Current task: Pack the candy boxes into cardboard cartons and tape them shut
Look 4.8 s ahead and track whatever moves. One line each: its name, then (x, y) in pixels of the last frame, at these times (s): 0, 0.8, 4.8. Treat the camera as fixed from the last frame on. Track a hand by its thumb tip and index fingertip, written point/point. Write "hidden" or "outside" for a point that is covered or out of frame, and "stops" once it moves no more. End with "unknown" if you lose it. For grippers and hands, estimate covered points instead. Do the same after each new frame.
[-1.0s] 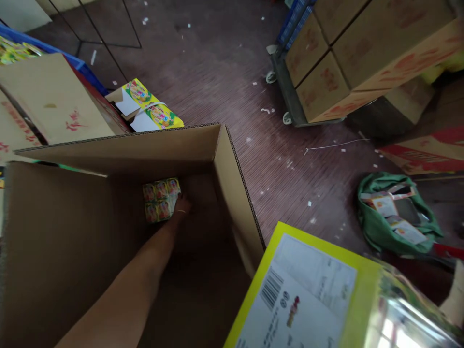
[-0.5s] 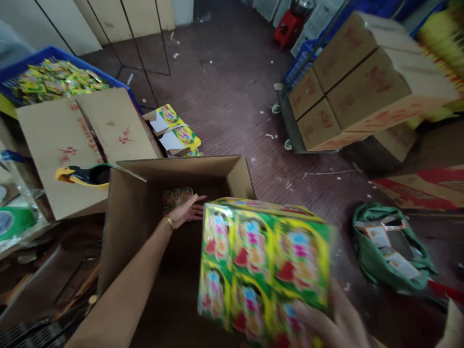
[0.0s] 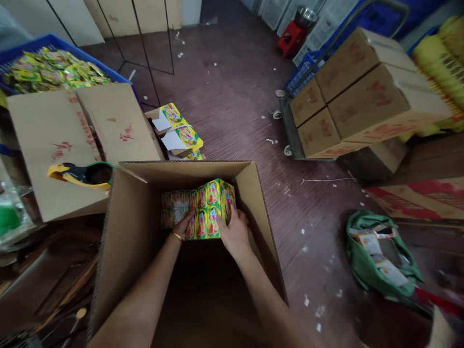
left hand: (198, 211)/(205, 214) (203, 207)/(197, 196) unknown
right hand: (220, 218)/(232, 205) (257, 223)/(269, 200) outside

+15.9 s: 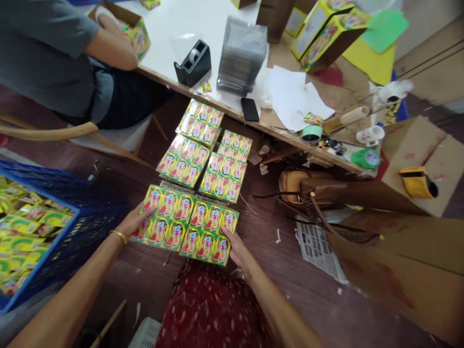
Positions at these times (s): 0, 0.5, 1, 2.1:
yellow-green candy box: (163, 217) (344, 292) outside outside
yellow-green candy box: (210, 232) outside hidden outside
right hand: (224, 229)/(220, 223) (424, 346)/(385, 298) unknown

